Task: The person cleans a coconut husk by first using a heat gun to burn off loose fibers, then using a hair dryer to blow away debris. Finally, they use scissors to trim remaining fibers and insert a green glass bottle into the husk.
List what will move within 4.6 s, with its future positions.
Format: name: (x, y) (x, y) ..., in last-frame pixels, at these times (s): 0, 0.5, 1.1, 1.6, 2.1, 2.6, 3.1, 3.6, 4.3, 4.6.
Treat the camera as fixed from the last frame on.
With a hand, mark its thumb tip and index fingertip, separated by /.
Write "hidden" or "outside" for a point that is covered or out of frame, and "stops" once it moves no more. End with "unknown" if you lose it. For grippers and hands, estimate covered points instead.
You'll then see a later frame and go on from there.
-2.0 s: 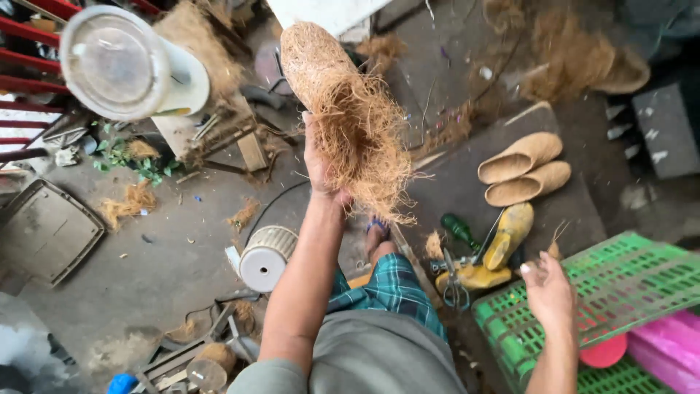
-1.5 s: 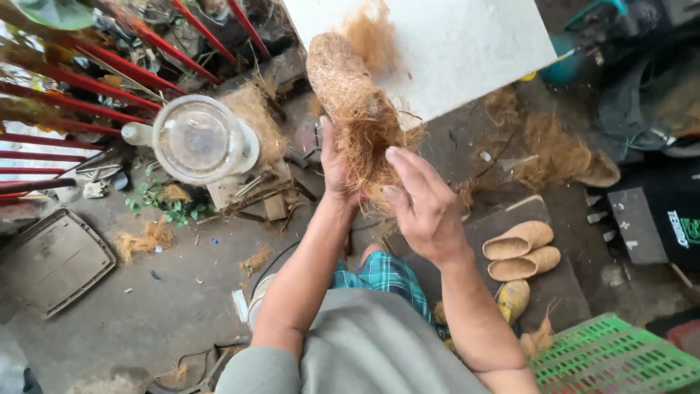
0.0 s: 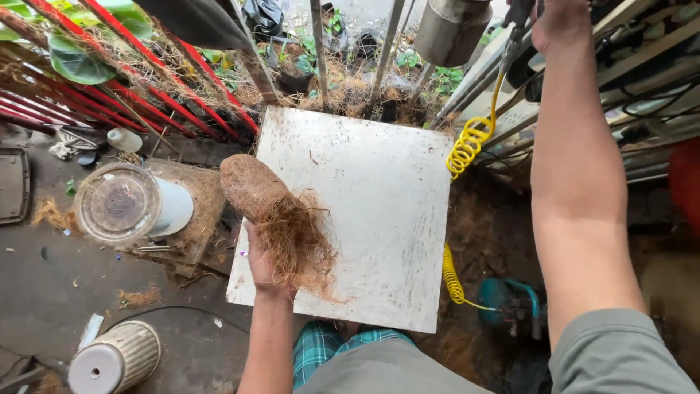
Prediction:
brown coconut fiber shoe: (276, 216) (303, 148) (308, 69) (311, 74) (311, 81) (314, 87) (324, 93) (327, 97) (324, 98) (318, 100)
metal spray gun with canister: hidden (501, 9) (422, 157) (365, 188) (365, 194) (358, 190) (360, 175) (374, 168) (374, 203) (370, 213)
left hand: (249, 206)/(277, 198) (270, 147)/(315, 132) (282, 74)/(303, 76) (285, 81)/(299, 83) (284, 86)/(299, 83) (290, 91)/(315, 83) (303, 98)/(331, 95) (306, 101)/(331, 98) (298, 100)/(306, 94) (290, 103)/(301, 95)

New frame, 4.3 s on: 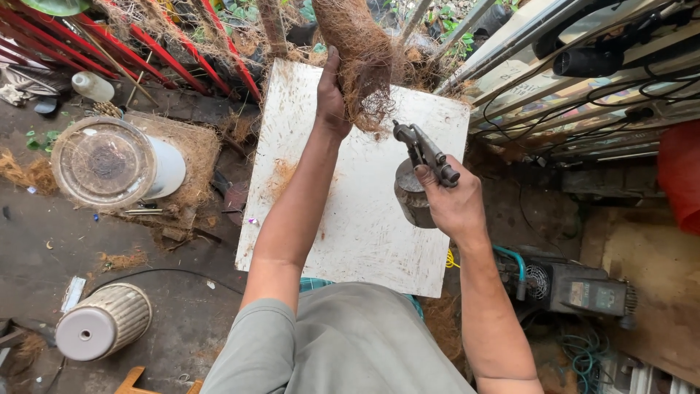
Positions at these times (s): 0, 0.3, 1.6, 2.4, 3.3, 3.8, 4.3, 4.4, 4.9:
brown coconut fiber shoe: (359, 53) (353, 54) (350, 74) (323, 86) (363, 132) (351, 177) (390, 181) (398, 182) (412, 188)
metal spray gun with canister: (422, 173) (416, 184) (409, 186) (429, 202) (568, 95) (547, 42) outside stops
left hand: (335, 53)/(334, 45) (327, 55)/(329, 46) (340, 83)/(337, 69) (307, 93)/(337, 80) (349, 142)/(368, 126) (337, 187)/(350, 160) (376, 185)/(388, 165) (383, 188)/(397, 168) (398, 197)/(410, 176)
right hand: (418, 168)/(438, 190) (411, 179)/(425, 196) (404, 186)/(407, 175) (428, 203)/(429, 193) (594, 73)/(587, 81) unknown

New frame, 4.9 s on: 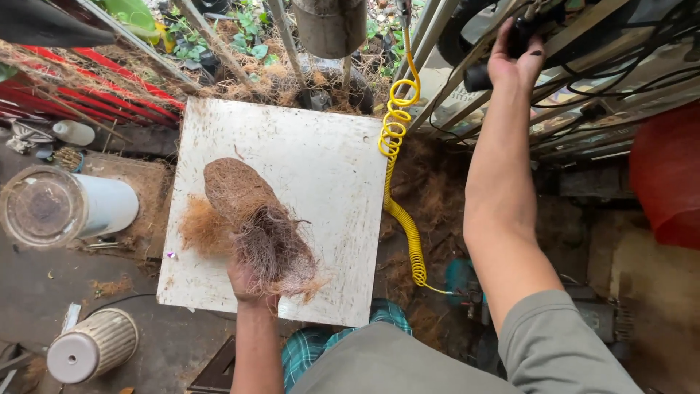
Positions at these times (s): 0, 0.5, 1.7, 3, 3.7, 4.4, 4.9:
brown coconut fiber shoe: (257, 222) (258, 219) (198, 223) (191, 231) (201, 229) (212, 234) (221, 241)
black hair dryer: (509, 53) (654, 46) (304, 295) (301, 309) (297, 313) (301, 311) (321, 290)
left hand: (233, 234)/(258, 210) (237, 235)/(258, 212) (164, 236)/(216, 207) (148, 251)/(210, 217) (166, 246)/(220, 218) (176, 249)/(231, 223) (183, 252)/(240, 223)
right hand: (536, 25)/(526, 21) outside (273, 386)/(283, 359) outside/(279, 372) outside/(277, 375) outside/(279, 371) (294, 386)/(298, 348)

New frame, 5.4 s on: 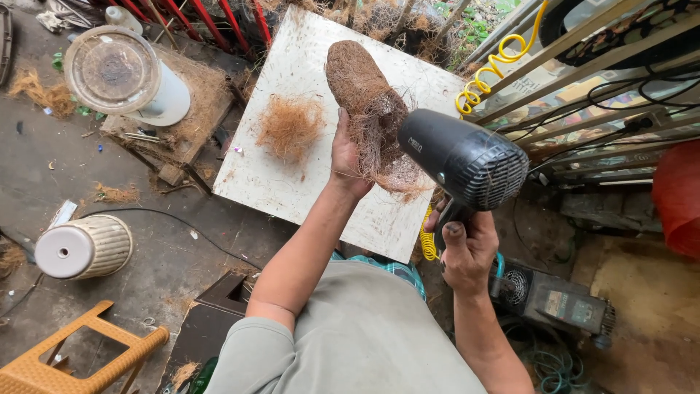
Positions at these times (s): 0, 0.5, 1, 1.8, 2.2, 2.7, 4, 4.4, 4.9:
brown coconut fiber shoe: (370, 109) (368, 103) (367, 94) (360, 89) (351, 81) (364, 85) (369, 97) (369, 97) (379, 108)
black hair dryer: (464, 162) (473, 153) (473, 157) (437, 171) (441, 177) (436, 170) (456, 179) (450, 191) (462, 183)
left hand: (343, 106)/(385, 100) (348, 110)/(374, 99) (351, 114)/(360, 93) (334, 93)/(371, 82) (326, 87)/(364, 75) (338, 94)/(377, 84) (340, 98)/(385, 93) (337, 102)/(384, 93) (352, 107)/(396, 103)
right hand: (453, 222)/(449, 197) (459, 215)/(459, 187) (468, 219)/(462, 191) (444, 223)/(436, 211) (450, 227)/(445, 216) (441, 222)/(434, 212) (458, 234)/(452, 225) (461, 241)/(457, 237) (463, 239)/(458, 230)

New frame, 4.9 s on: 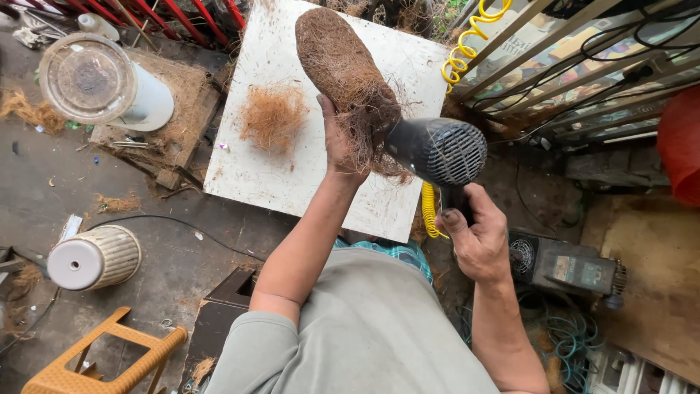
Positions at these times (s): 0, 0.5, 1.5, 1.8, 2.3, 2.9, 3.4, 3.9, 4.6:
right hand: (445, 211)/(440, 203) (445, 207)/(433, 200) (435, 209)/(433, 195) (435, 209)/(430, 196) (432, 205)/(427, 192) (434, 204)/(428, 190) (441, 207)/(433, 190) (439, 209)/(430, 193) (434, 213)/(428, 203)

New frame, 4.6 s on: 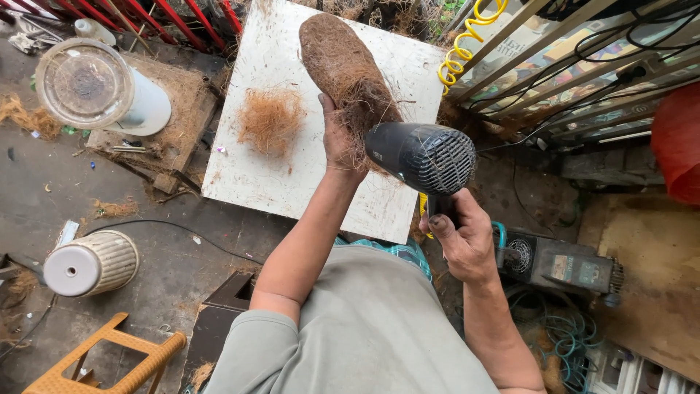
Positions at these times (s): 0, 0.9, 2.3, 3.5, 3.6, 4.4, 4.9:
brown coconut fiber shoe: (350, 85) (326, 81) (339, 75) (345, 78) (348, 78) (348, 77) (333, 68)
black hair dryer: (424, 159) (443, 156) (432, 147) (432, 125) (429, 123) (418, 128) (415, 152)
left hand: (318, 85)/(362, 76) (292, 76)/(331, 63) (319, 89)/(344, 74) (325, 89)/(353, 80) (328, 90)/(355, 83) (328, 89)/(357, 83) (319, 69)/(339, 64)
right hand: (433, 214)/(427, 204) (448, 210)/(444, 204) (447, 201)/(438, 196) (440, 189)/(432, 170) (438, 188)/(430, 169) (426, 191)/(418, 183) (429, 206)/(426, 200)

